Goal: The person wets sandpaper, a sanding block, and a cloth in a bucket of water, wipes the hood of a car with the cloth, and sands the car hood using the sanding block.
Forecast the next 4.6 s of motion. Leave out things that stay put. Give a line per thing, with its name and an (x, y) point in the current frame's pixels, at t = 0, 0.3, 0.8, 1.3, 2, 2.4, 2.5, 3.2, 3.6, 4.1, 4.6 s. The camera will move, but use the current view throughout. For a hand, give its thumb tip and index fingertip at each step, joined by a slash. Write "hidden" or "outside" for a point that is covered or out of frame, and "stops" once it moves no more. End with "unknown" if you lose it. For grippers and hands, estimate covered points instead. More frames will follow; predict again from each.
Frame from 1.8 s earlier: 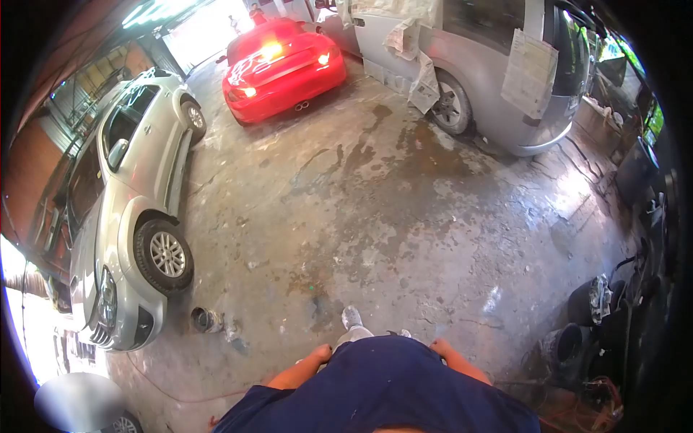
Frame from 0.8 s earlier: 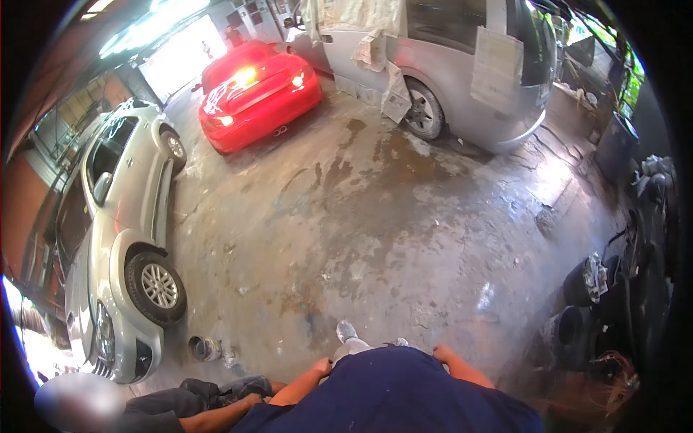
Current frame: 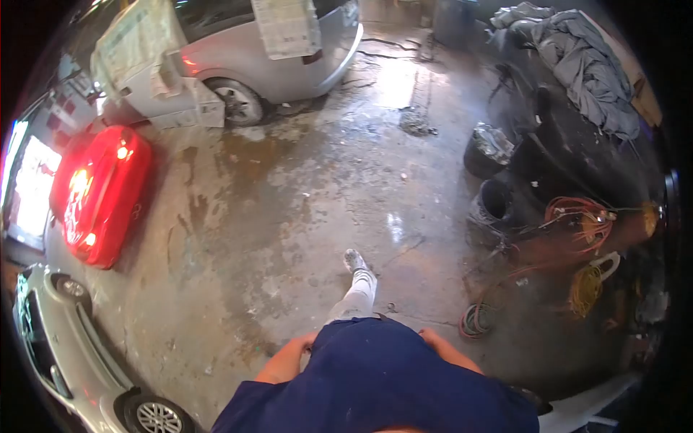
left hand: (327, 336)/(326, 342) (333, 288)/(324, 287) (375, 219)/(375, 225) (402, 173)/(407, 178) (418, 223)/(414, 226) (426, 220)/(422, 226) (424, 214)/(420, 218) (425, 213)/(422, 216) (422, 208)/(419, 213) (417, 210)/(408, 204) (417, 202)/(416, 215)
right hand: (415, 336)/(416, 336) (432, 305)/(434, 307) (450, 265)/(452, 267) (477, 185)/(478, 185) (466, 162)/(464, 163) (458, 164)/(457, 166) (459, 163)/(458, 165) (463, 170)/(463, 174) (469, 169)/(469, 171) (460, 168)/(459, 170) (458, 172)/(457, 174)

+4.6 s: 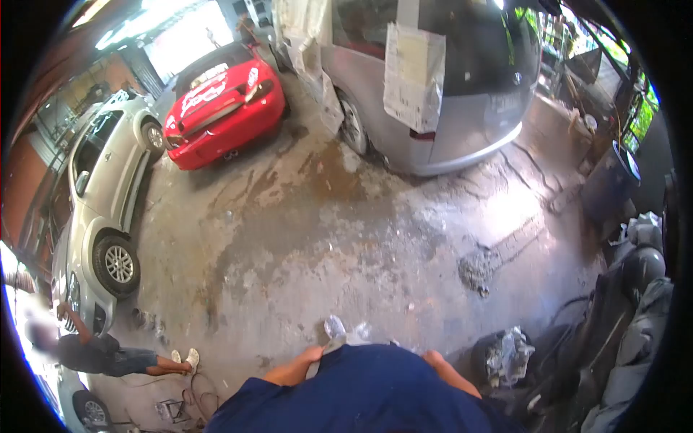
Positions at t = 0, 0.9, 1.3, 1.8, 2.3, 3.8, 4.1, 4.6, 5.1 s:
left hand: (328, 346)/(325, 351) (326, 349)/(325, 348) (326, 347)/(323, 349) (326, 345)/(323, 349) (327, 342)/(320, 347) (330, 339)/(328, 344) (346, 340)/(344, 340) (387, 288)/(384, 289) (426, 230)/(423, 234)
right hand: (419, 358)/(420, 358) (417, 358)/(419, 360) (416, 360)/(418, 362) (417, 359)/(418, 361) (417, 360)/(417, 360) (421, 358)/(422, 359) (428, 361)/(430, 365) (467, 316)/(467, 322) (479, 269)/(480, 273)

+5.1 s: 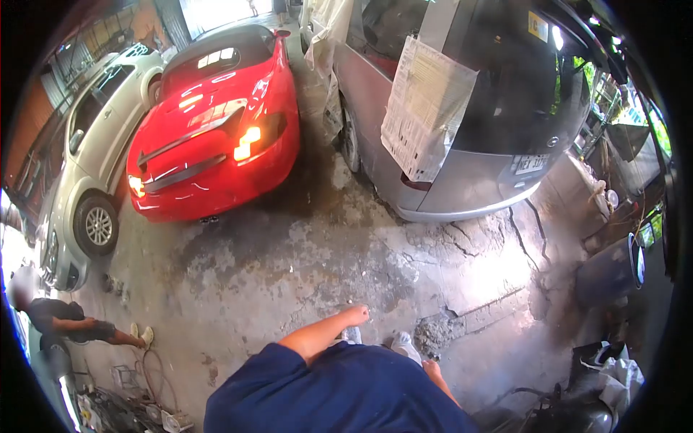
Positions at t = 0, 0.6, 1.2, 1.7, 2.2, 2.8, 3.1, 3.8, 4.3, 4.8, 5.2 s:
left hand: (368, 317)/(366, 317) (350, 385)/(343, 388) (374, 394)/(370, 395) (367, 395)/(362, 396) (339, 372)/(338, 376) (312, 407)/(313, 410) (313, 427)/(317, 429) outside outside outside (134, 406)/(140, 409)
right hand: (420, 362)/(421, 365) (445, 317)/(442, 313) (421, 317)/(420, 317) (436, 319)/(435, 319) (418, 337)/(421, 334) (356, 337)/(361, 334) (332, 350)/(335, 346) (252, 365)/(255, 360) (180, 378)/(189, 373) (170, 386)/(175, 384) (176, 376)/(179, 375)

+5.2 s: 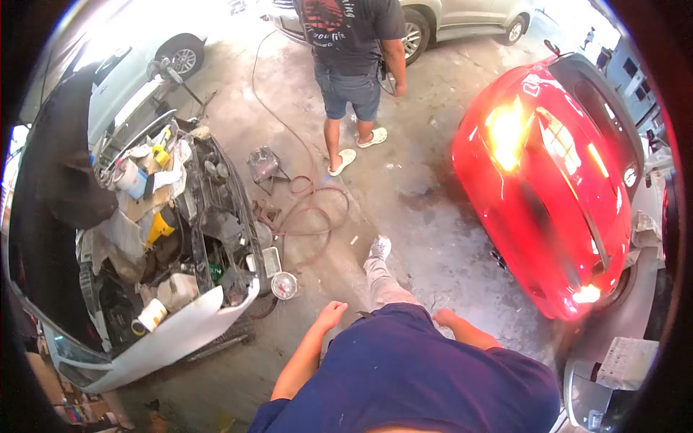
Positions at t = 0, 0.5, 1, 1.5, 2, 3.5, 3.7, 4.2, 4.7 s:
black sanding block: hidden hidden hidden hidden (346, 57) (363, 74) (363, 70) (363, 59) (351, 32)
dark sandpaper sheet: hidden hidden hidden hidden hidden (360, 89) (357, 84) (355, 77) (343, 45)
left hand: (346, 305)/(343, 308) (316, 229)/(315, 239) (311, 181)/(308, 188) (290, 118)/(287, 125) (312, 84)/(310, 90) (357, 91)/(357, 93) (354, 83)/(354, 87) (351, 78)/(350, 81) (336, 52)/(336, 44)
right hand: (435, 322)/(435, 321) (419, 193)/(423, 197) (403, 189)/(408, 195) (369, 109)/(372, 114) (366, 90)/(370, 96) (364, 86)/(363, 90) (366, 83)/(364, 86) (365, 73)/(363, 77) (354, 46)/(349, 48)

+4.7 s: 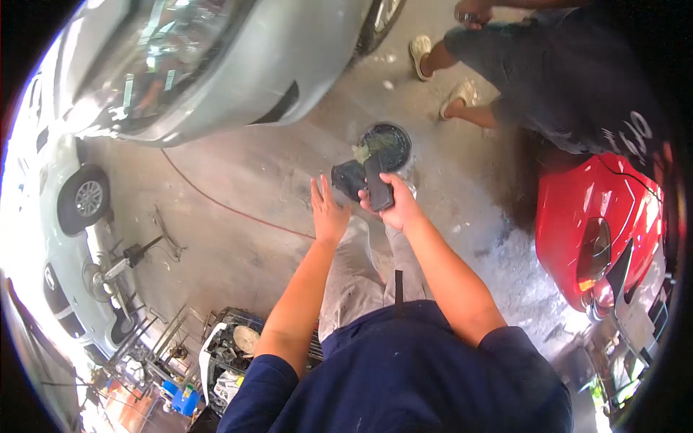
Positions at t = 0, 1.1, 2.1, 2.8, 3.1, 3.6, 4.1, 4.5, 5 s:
black sanding block: (378, 184) (199, 361) (226, 363) (211, 385) (202, 418) (187, 422) (190, 409) (201, 398) (260, 357)
dark sandpaper sheet: (349, 179) (204, 307) (221, 329) (195, 319) (195, 340) (198, 373) (196, 369) (212, 364) (294, 286)
left hand: (346, 205)/(322, 175) (190, 302)/(191, 282) (221, 339)/(209, 331) (181, 317)/(187, 308) (169, 340)/(182, 323) (184, 366)/(192, 350) (192, 376)/(197, 363) (184, 372)/(190, 360) (296, 291)/(309, 283)
right hand: (384, 174)/(370, 180) (211, 331)/(208, 297) (221, 324)/(220, 313) (222, 352)/(232, 325) (222, 381)/(229, 358) (203, 389)/(206, 383) (208, 375)/(207, 370) (216, 362)/(212, 334) (302, 311)/(291, 295)

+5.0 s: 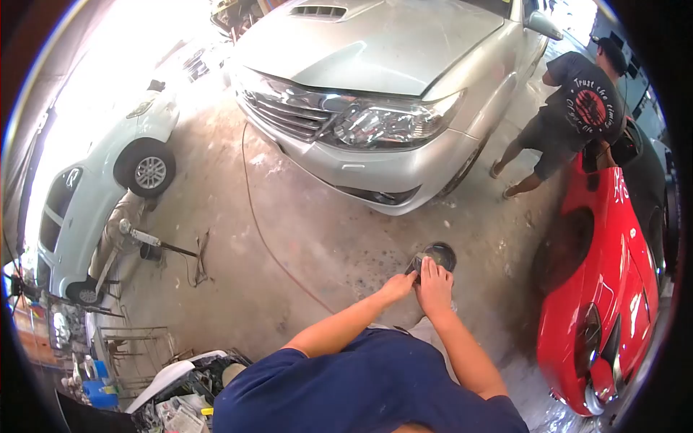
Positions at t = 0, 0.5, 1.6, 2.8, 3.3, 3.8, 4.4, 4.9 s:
black sanding block: (419, 266) (472, 282) hidden hidden hidden (534, 232) (501, 16) (488, 7)
dark sandpaper sheet: (418, 266) (472, 282) hidden hidden hidden (534, 232) (499, 14) (487, 7)
green cloth: (429, 260) (429, 260) (442, 256) (426, 244) (392, 255) (424, 44) (455, 17) (453, 2)
left hand: (417, 271)/(413, 282) (447, 267)/(443, 273) (444, 259)/(439, 258) (425, 252)/(419, 241) (401, 250)/(381, 235) (437, 43)/(422, 36) (466, 26)/(451, 11) (466, 8)/(457, 2)
right hand: (416, 285)/(427, 257) (472, 269)/(470, 273) (451, 265)/(448, 269) (483, 297)/(484, 301) (512, 366)/(512, 373) (533, 234)/(531, 233) (501, 7)/(496, 8) (490, 1)/(486, 1)

